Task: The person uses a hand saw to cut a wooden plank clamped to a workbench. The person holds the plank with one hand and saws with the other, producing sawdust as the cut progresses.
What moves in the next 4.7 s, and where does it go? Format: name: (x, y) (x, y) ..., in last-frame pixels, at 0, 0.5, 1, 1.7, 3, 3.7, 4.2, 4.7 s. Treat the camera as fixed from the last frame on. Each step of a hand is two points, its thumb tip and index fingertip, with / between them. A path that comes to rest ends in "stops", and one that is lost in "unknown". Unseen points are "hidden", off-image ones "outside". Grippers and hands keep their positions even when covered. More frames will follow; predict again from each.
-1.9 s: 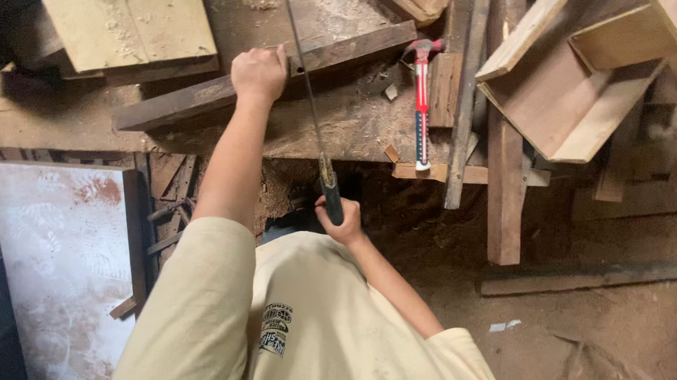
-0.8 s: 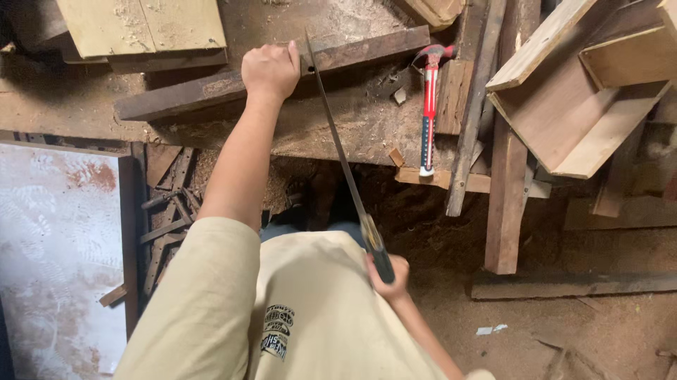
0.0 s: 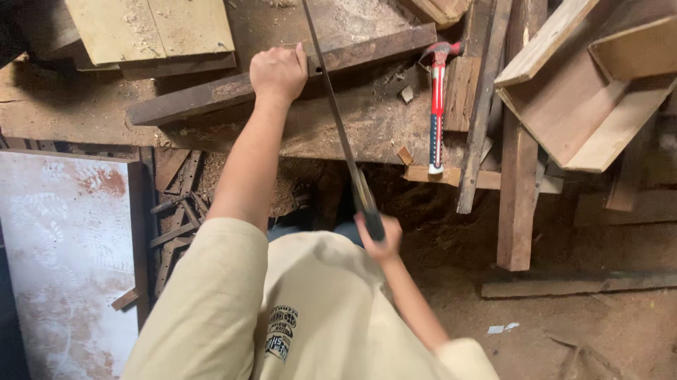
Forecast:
hand saw with dark handle: (348, 153) (370, 201) (343, 145) (349, 147) (340, 123) (339, 120) (352, 169) (364, 193)
right hand: (362, 221)/(362, 220) (390, 289)/(387, 289) (352, 209)/(351, 204) (357, 212)/(356, 209) (347, 189)/(346, 185) (343, 182)/(342, 177) (365, 238)/(364, 237) (385, 283)/(379, 280)

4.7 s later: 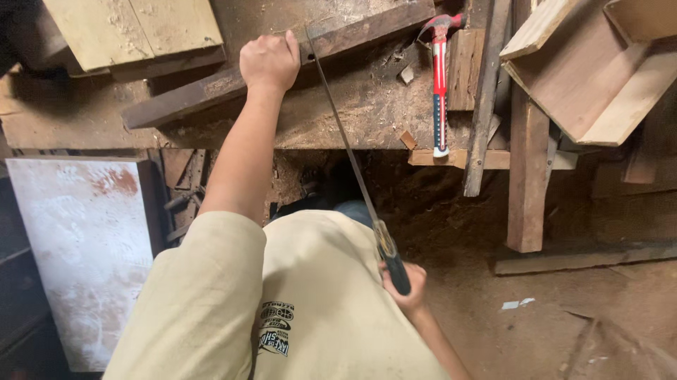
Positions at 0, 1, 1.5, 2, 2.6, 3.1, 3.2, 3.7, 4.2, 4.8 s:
hand saw with dark handle: (361, 182) (339, 127) (343, 135) (357, 146) (371, 181) (392, 188) (377, 168) (390, 186) (369, 151) (361, 153)
left hand: (288, 33)/(280, 63) (290, 26)/(285, 56) (297, 26)/(289, 60) (296, 26)/(291, 59) (297, 27)/(292, 58) (298, 28)/(294, 61) (299, 28)/(293, 65) (297, 25)/(291, 53) (293, 21)/(286, 49) (294, 24)/(287, 49)
right hand: (386, 272)/(380, 269) (388, 234)/(369, 202) (383, 249)/(373, 209) (398, 261)/(388, 225) (419, 295)/(400, 254) (459, 321)/(432, 278) (431, 280)/(413, 238) (447, 309)/(424, 270) (412, 250)/(405, 221) (385, 240)/(378, 222)

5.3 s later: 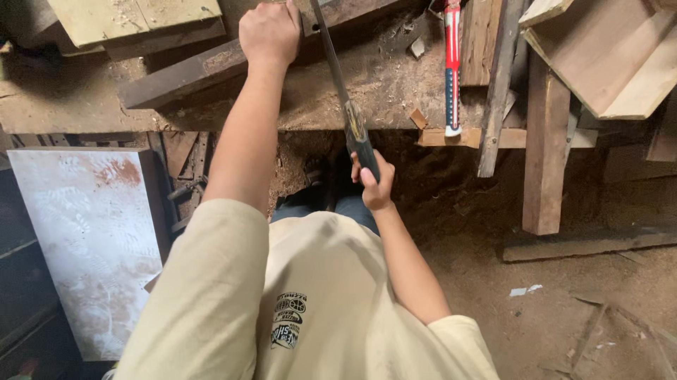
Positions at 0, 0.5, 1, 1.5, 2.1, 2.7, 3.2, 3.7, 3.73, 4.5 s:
hand saw with dark handle: (345, 100) (355, 125) (357, 147) (359, 153) (357, 150) (349, 146) (343, 129) (334, 100) (336, 107) (341, 107)
left hand: outside/(280, 24) outside/(285, 33) outside/(283, 36) (287, 7)/(281, 44) (287, 4)/(278, 42) outside/(277, 38) (280, 2)/(276, 38) (283, 2)/(274, 33) (284, 4)/(275, 35) outside/(271, 26)
right hand: (366, 173)/(358, 161) (383, 195)/(371, 188) (382, 225)/(373, 221) (384, 234)/(378, 229) (377, 228)/(373, 224) (371, 226)/(366, 221) (364, 201)/(357, 195) (355, 168)/(348, 164) (358, 176)/(351, 172) (365, 177)/(357, 175)

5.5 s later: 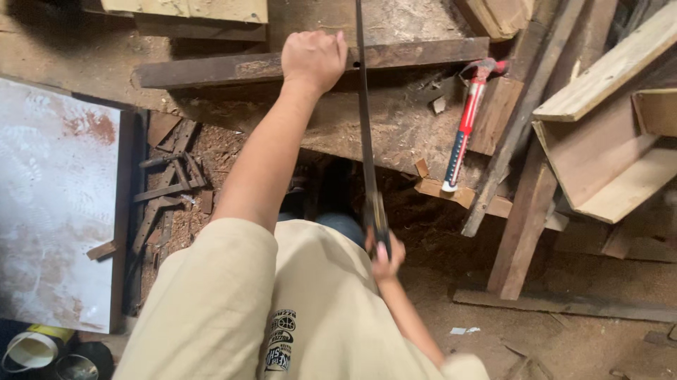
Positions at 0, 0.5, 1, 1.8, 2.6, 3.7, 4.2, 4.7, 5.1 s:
hand saw with dark handle: (369, 169) (371, 190) (367, 167) (370, 190) (359, 187) (376, 155) (373, 130) (381, 143) (384, 183)
left hand: (342, 32)/(328, 63) (341, 30)/(324, 62) (345, 27)/(328, 51) (355, 28)/(337, 49) (328, 30)/(311, 57) (352, 27)/(334, 51) (353, 28)/(336, 53) (357, 30)/(340, 61) (357, 30)/(340, 60)
right hand: (382, 244)/(370, 231) (377, 281)/(366, 268) (370, 245)/(361, 238) (375, 276)/(368, 268) (378, 279)/(374, 274) (382, 236)/(378, 233) (375, 200)/(368, 200) (389, 221)/(377, 219) (391, 264)/(382, 261)

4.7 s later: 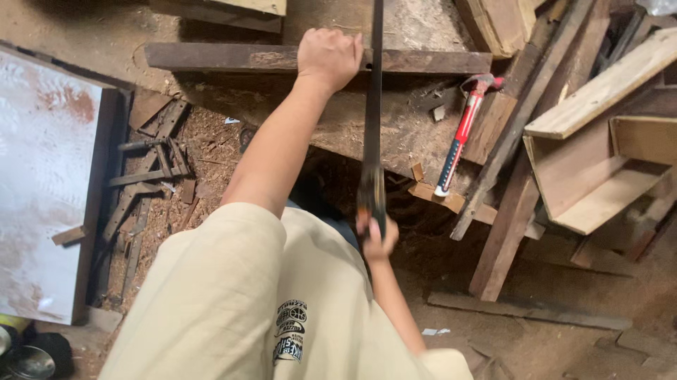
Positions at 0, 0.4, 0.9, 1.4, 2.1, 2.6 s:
hand saw with dark handle: (372, 148) (371, 186) (370, 147) (372, 119) (358, 133) (361, 188)
left hand: (358, 36)/(339, 64) (358, 36)/(339, 63) (360, 34)/(339, 54) (355, 40)/(333, 66) (349, 40)/(326, 60) (351, 31)/(333, 52)
right hand: (375, 224)/(363, 221) (374, 266)/(364, 262) (370, 220)/(361, 220) (364, 191)/(357, 193) (350, 201)/(349, 202) (355, 257)/(354, 260)

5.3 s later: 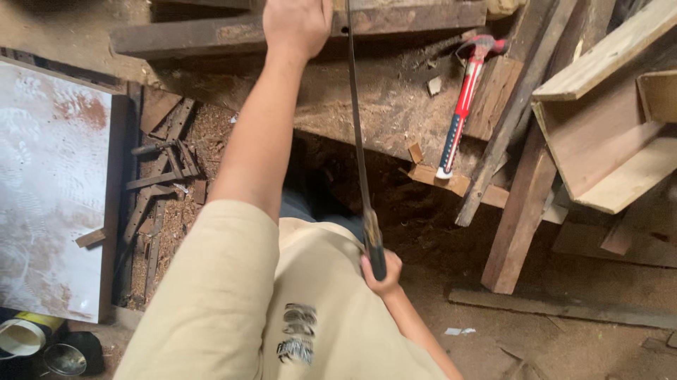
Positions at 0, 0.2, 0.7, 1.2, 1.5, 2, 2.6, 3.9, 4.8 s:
hand saw with dark handle: (362, 174) (359, 150) (362, 170) (355, 119) (358, 161) (360, 160) (350, 130) (355, 85) (357, 153)
left hand: outside/(316, 6) outside/(312, 21) outside/(312, 21) outside/(308, 17) outside/(309, 18) outside/(310, 16) outside/(303, 16) outside/(309, 13) outside/(310, 18)
right hand: (363, 253)/(365, 250) (361, 222)/(362, 224) (362, 242)/(365, 244) (348, 190)/(353, 197) (359, 234)/(361, 236) (360, 226)/(364, 231) (344, 206)/(348, 209) (350, 160)/(355, 166) (358, 229)/(363, 229)

